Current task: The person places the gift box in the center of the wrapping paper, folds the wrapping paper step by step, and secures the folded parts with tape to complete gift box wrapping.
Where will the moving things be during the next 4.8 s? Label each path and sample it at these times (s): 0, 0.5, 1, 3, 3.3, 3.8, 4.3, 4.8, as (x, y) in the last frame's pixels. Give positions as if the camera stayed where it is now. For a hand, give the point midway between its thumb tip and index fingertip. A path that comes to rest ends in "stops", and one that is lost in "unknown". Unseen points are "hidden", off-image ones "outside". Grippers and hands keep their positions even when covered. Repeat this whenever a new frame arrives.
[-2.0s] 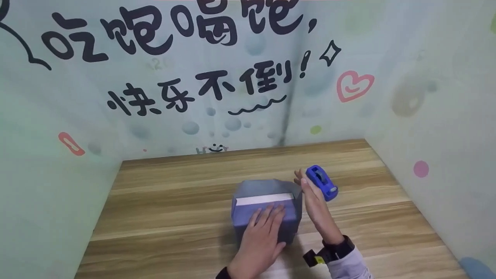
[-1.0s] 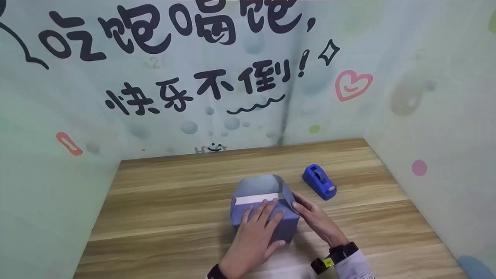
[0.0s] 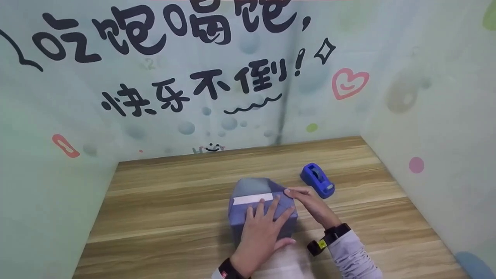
left hand: (293, 218) (294, 220) (292, 220) (235, 208) (245, 203) (237, 200) (239, 198) (242, 197)
right hand: (282, 186) (280, 188) (270, 164) unknown

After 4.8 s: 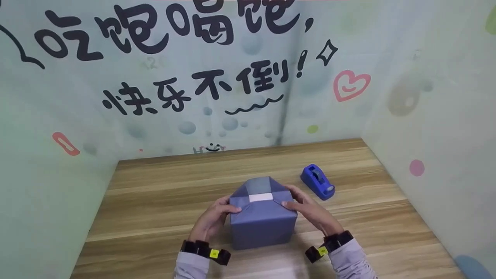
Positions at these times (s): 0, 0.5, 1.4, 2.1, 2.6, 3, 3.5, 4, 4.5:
left hand: (242, 198) (241, 197) (247, 210) (248, 214) stops
right hand: (280, 189) (279, 192) (281, 194) (273, 211) (273, 213) (274, 214) (320, 180) (326, 181) (325, 182)

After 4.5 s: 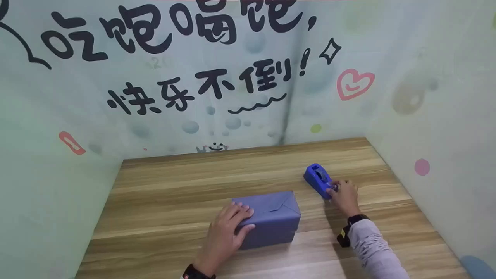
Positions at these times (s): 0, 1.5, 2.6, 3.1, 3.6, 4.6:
piece of clear tape: hidden hidden (335, 188) (338, 192) (328, 180) (260, 203)
right hand: (329, 181) (336, 174) (336, 183) (340, 184) (325, 174) (260, 197)

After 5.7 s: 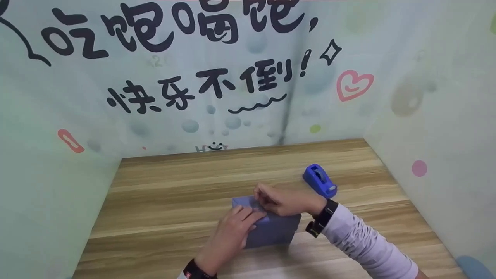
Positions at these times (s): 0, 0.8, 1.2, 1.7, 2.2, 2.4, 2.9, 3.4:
gift box in blue wrapping paper: (267, 222) (266, 221) (266, 220) (266, 221) (266, 221) (266, 221) (267, 221) (263, 212)
left hand: (259, 214) (260, 213) (258, 214) (258, 213) (257, 216) (255, 219) (250, 214) (240, 223)
right hand: (259, 197) (263, 199) (266, 201) (270, 205) (270, 214) (267, 214) (274, 209) (290, 195)

